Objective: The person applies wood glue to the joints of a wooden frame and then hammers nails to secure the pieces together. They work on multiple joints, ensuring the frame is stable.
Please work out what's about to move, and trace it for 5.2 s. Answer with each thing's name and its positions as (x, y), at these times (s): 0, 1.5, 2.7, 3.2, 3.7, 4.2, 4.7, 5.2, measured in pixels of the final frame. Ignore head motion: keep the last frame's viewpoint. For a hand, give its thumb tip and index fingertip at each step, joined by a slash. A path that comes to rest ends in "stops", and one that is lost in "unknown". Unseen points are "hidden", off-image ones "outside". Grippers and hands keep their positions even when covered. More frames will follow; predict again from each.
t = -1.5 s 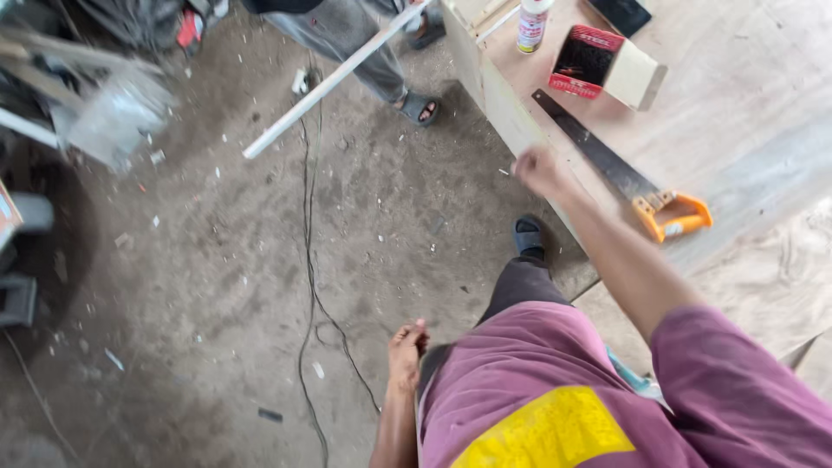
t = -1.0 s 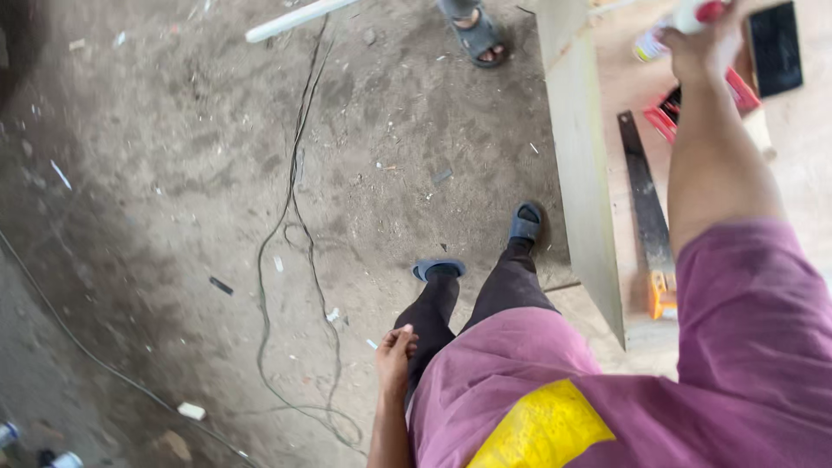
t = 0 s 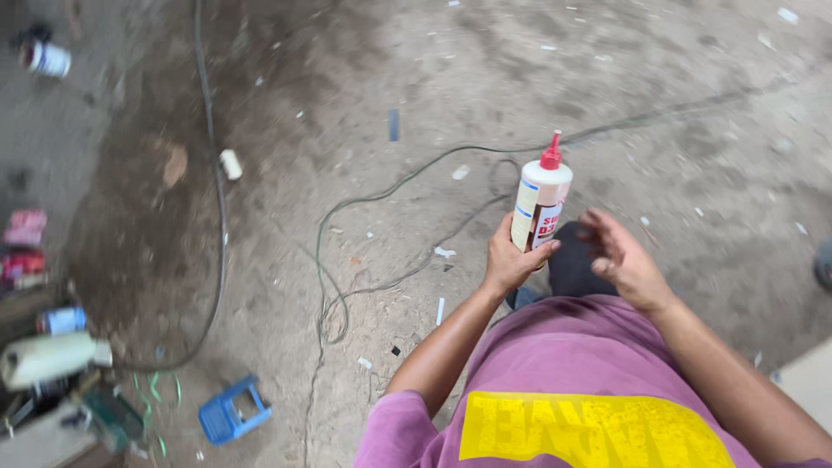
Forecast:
white wood glue bottle with red nozzle: (539, 204) outside outside outside outside outside outside outside
left hand: (559, 243)/(535, 219) outside unknown
right hand: (594, 265)/(590, 208) outside outside outside outside outside outside outside

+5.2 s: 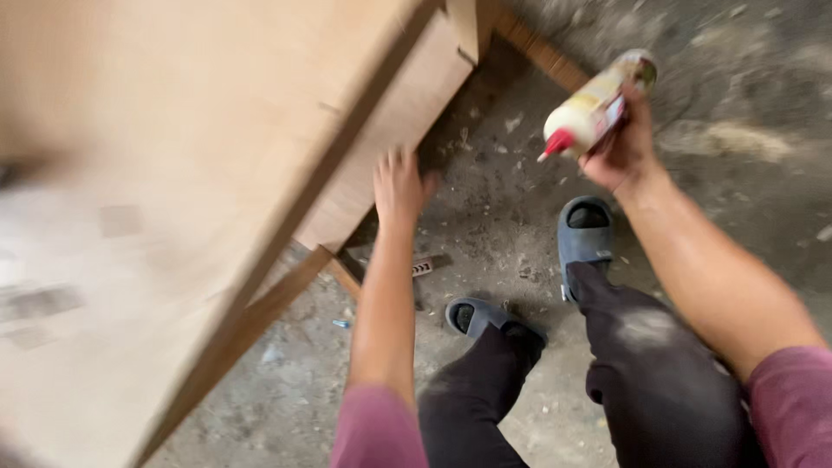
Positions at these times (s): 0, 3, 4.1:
white wood glue bottle with red nozzle: (598, 105) (463, 50) (462, 55)
notched plywood shelf panel: (383, 130) (278, 104) (288, 80)
left hand: (437, 173)/(407, 141) (393, 2)/outside (385, 31)/(370, 17)
right hand: (631, 83)/(593, 86) (465, 66)/(463, 46) (460, 75)/(456, 49)

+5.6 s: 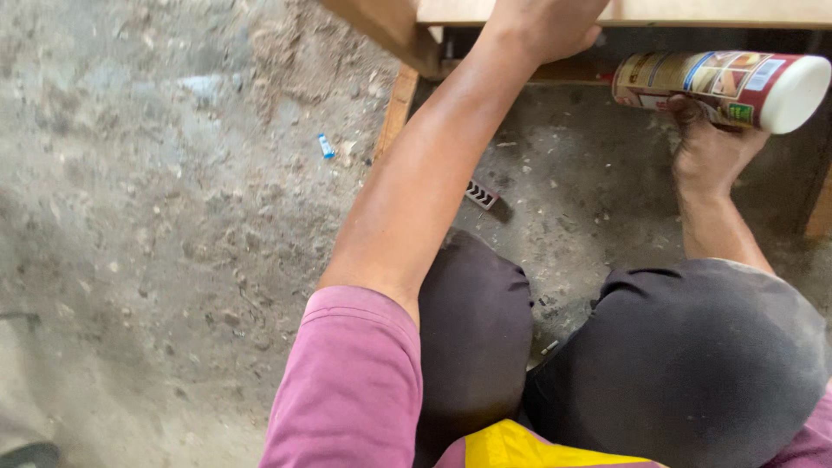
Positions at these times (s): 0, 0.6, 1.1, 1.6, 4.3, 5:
white wood glue bottle with red nozzle: (715, 90) (716, 85) (606, 124) (561, 145) (463, 118) (392, 89)
notched plywood shelf panel: hidden hidden outside outside (541, 19) outside
right hand: (674, 101)/(712, 78) (689, 98)/(724, 68) (623, 133)/(607, 100) (598, 158)/(558, 137) (597, 16)/outside outside

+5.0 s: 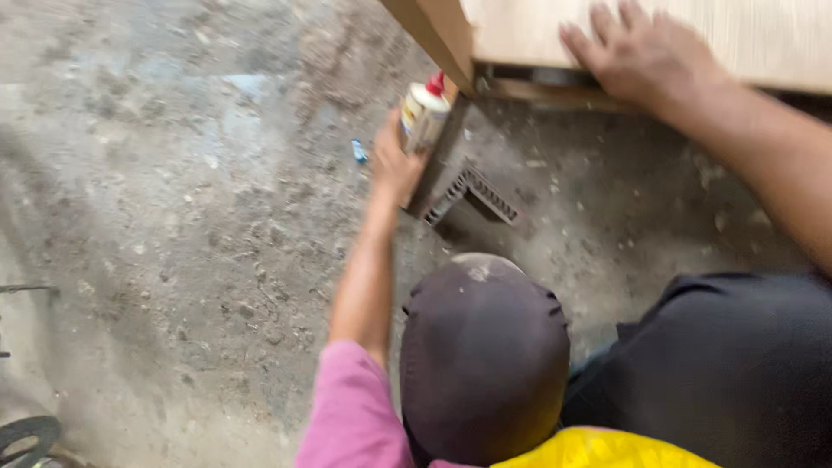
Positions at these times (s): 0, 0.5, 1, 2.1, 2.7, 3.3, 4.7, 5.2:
white wood glue bottle with red nozzle: (421, 117) (353, 73) (393, 19) (337, 96) (504, 203) (772, 288) outside outside
notched plywood shelf panel: (702, 29) (611, 36) (532, 43) (564, 34) (674, 69) (694, 27) (657, 96) (637, 99)
left hand: (428, 141)/(397, 100) (397, 85)/(395, 58) (405, 40)/(411, 31) (369, 100)/(364, 72) (518, 231)/(504, 181) (699, 175)/(756, 113) (731, 131)/(769, 116) (730, 128)/(763, 114)

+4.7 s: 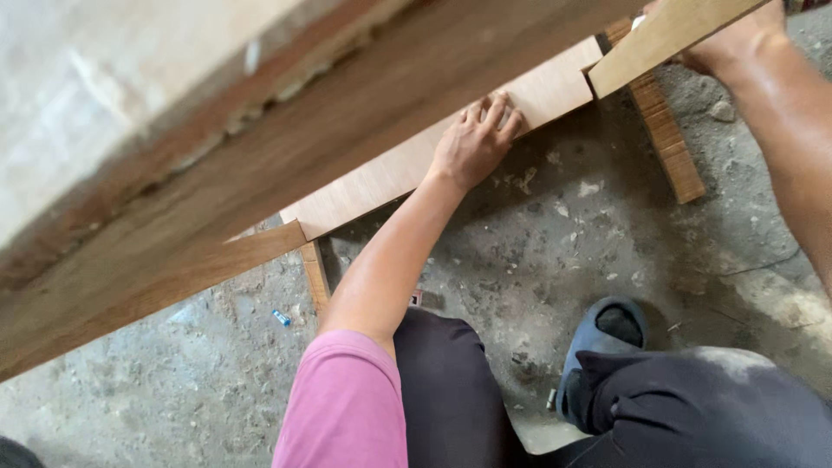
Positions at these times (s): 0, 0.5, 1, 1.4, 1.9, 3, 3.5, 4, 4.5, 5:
white wood glue bottle with red nozzle: (657, 16) (638, 29) (634, 33) (688, 63) (746, 110) outside outside (597, 4) (633, 39) (608, 33)
notched plywood shelf panel: (422, 153) (413, 163) (415, 163) (416, 120) (416, 120) (424, 64) (415, 80) (408, 73) stops
left hand: (501, 133)/(515, 109) (503, 130)/(515, 107) (515, 126)/(520, 103) (518, 138)/(526, 104) (492, 115)/(476, 102) (540, 36)/outside (525, 47)/outside (517, 49)/outside (506, 46)/outside (505, 46)/outside
right hand: (665, 24)/(673, 28) (655, 24)/(668, 18) (659, 25)/(682, 14) (657, 78)/(704, 37) (733, 69)/(736, 50) outside unknown

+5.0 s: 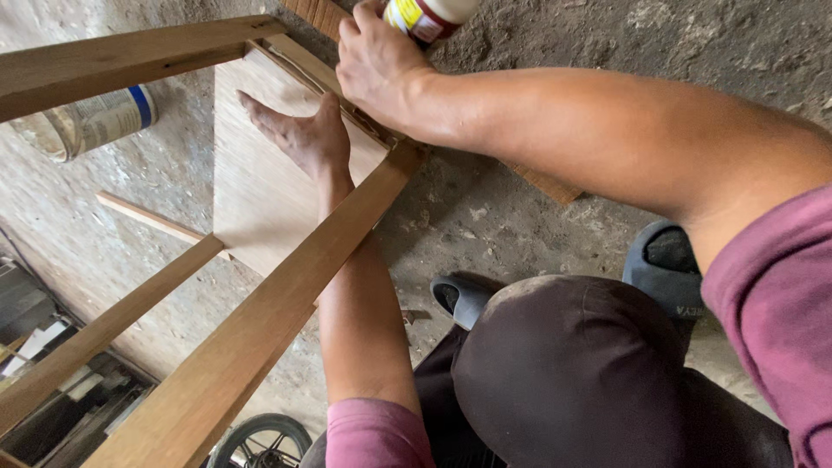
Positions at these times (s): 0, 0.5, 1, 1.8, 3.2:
white wood glue bottle with red nozzle: (416, 23) (502, 40) (449, 40) outside (206, 419)
notched plywood shelf panel: (276, 172) (288, 165) (308, 145) stops
left hand: (332, 99)/(234, 95) (338, 86)/(269, 79) (330, 93)/(270, 43) outside (150, 379)/(149, 371)
right hand: (411, 73)/(373, 47) (455, 55)/(418, 18) (451, 115)/outside outside (187, 411)/(226, 398)

